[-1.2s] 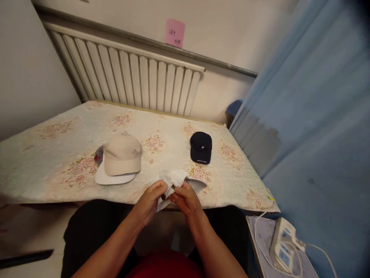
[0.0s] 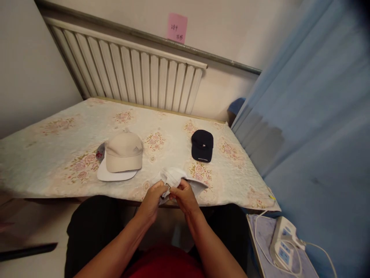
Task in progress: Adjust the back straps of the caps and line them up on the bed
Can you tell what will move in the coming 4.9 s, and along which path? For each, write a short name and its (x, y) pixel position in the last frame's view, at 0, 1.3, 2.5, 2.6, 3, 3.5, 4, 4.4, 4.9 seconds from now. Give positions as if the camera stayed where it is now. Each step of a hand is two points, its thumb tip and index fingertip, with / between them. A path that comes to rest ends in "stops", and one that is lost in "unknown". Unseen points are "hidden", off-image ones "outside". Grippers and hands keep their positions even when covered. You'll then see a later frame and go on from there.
left hand: (169, 187)/(166, 193) (167, 186)/(165, 189) (166, 188)/(164, 191) (166, 189)/(164, 192) (165, 190)/(162, 191) (165, 188)/(164, 198) (165, 185)/(165, 188) (171, 180)/(167, 185) (166, 182)/(164, 167)
right hand: (170, 189)/(171, 184) (173, 188)/(171, 182) (173, 188)/(172, 187) (172, 186)/(172, 188) (172, 184)/(172, 185) (172, 184)/(172, 184) (175, 177)/(173, 179) (180, 178)/(177, 175) (187, 173)/(186, 175)

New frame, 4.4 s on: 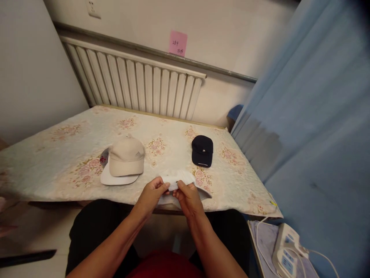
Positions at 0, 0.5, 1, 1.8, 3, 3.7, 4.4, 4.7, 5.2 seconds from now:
white baseball cap with dark logo: (178, 181) (179, 184) (181, 188) (176, 192) (177, 189) (174, 185) (176, 191) stops
left hand: (171, 183)/(168, 189) (167, 185)/(164, 170) (174, 182)/(179, 173) (160, 189)/(162, 176) (164, 189)/(167, 175) (164, 183)/(165, 171) (166, 189)/(168, 177) stops
right hand: (179, 181)/(177, 179) (186, 177)/(185, 179) (185, 181)/(183, 184) (190, 181)/(190, 176) (191, 182)/(190, 177) (187, 174)/(186, 170) (190, 180)/(188, 175) (190, 182)/(188, 178) (189, 184)/(186, 179)

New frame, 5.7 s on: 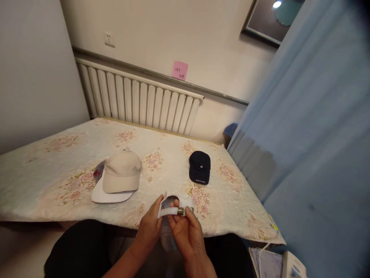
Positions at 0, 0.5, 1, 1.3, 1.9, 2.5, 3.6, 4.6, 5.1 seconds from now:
white baseball cap with dark logo: (172, 215) (172, 216) (172, 213) (171, 212) (171, 215) (171, 215) (173, 214) (183, 207) (188, 204)
left hand: (159, 213)/(162, 197) (158, 214)/(161, 198) (160, 212)/(162, 197) (158, 210)/(162, 195) (157, 213)/(161, 198) (155, 215)/(160, 199) (159, 216)/(162, 204) (169, 205)/(169, 197) (173, 212)/(169, 195)
right hand: (185, 207)/(183, 203) (185, 208)/(183, 203) (186, 204)/(180, 200) (185, 202)/(179, 198) (185, 203)/(181, 201) (185, 202)/(181, 199) (187, 200)/(184, 198) (178, 198)/(176, 193) (186, 197)/(180, 198)

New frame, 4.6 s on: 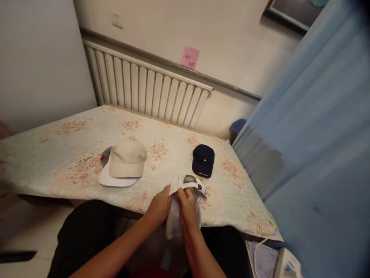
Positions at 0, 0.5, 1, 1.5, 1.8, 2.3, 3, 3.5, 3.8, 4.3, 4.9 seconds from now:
white baseball cap with dark logo: (185, 196) (190, 194) (189, 192) (191, 195) (192, 191) (195, 186) (193, 187) (187, 184) stops
left hand: (171, 194)/(171, 186) (175, 201)/(172, 184) (171, 205)/(171, 194) (171, 205)/(172, 194) (166, 207)/(170, 196) (168, 207)/(172, 201) (165, 207)/(171, 197) (157, 210)/(164, 195) (155, 210)/(161, 195) (154, 209)/(160, 195) (158, 208)/(161, 194)
right hand: (181, 188)/(179, 182) (189, 187)/(183, 188) (198, 185)/(194, 181) (181, 193)/(178, 192) (193, 189)/(191, 182) (188, 192)/(189, 184) (195, 188)/(195, 183) (194, 185)/(194, 178) (204, 182)/(204, 176) (217, 182)/(213, 174) (215, 183)/(212, 176)

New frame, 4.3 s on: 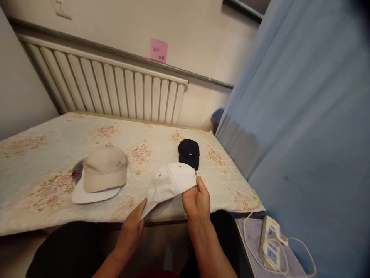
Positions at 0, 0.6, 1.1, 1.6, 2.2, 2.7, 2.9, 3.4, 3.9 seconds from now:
left hand: (141, 216)/(146, 200) (145, 214)/(146, 199) (144, 214)/(147, 199) (145, 215)/(149, 199) (145, 216)/(151, 201) (148, 209)/(154, 196) (149, 209)/(154, 197) (150, 210)/(155, 197) (151, 211)/(155, 199)
right hand: (198, 175)/(194, 168) (197, 176)/(193, 170) (197, 177)/(193, 170) (193, 178)/(190, 170) (186, 181)/(185, 172) (185, 181)/(186, 172) (182, 182)/(182, 174) (171, 189)/(166, 187) (167, 192)/(162, 194)

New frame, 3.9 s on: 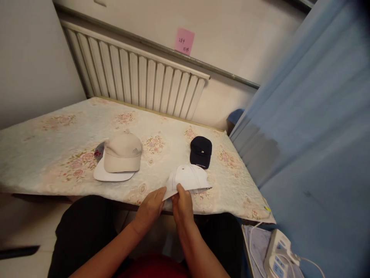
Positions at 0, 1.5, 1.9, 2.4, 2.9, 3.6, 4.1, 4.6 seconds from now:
white baseball cap with dark logo: (187, 179) (188, 179) (187, 183) (193, 184) (189, 188) (186, 186) (187, 184) (183, 185)
left hand: (162, 199)/(167, 189) (167, 203)/(172, 195) (169, 205)/(173, 196) (176, 208)/(180, 192) (173, 204)/(177, 194) (177, 205)/(179, 188) (174, 204)/(174, 187) (171, 198)/(168, 181)
right hand: (180, 184)/(174, 185) (187, 191)/(185, 177) (178, 195)/(183, 183) unknown

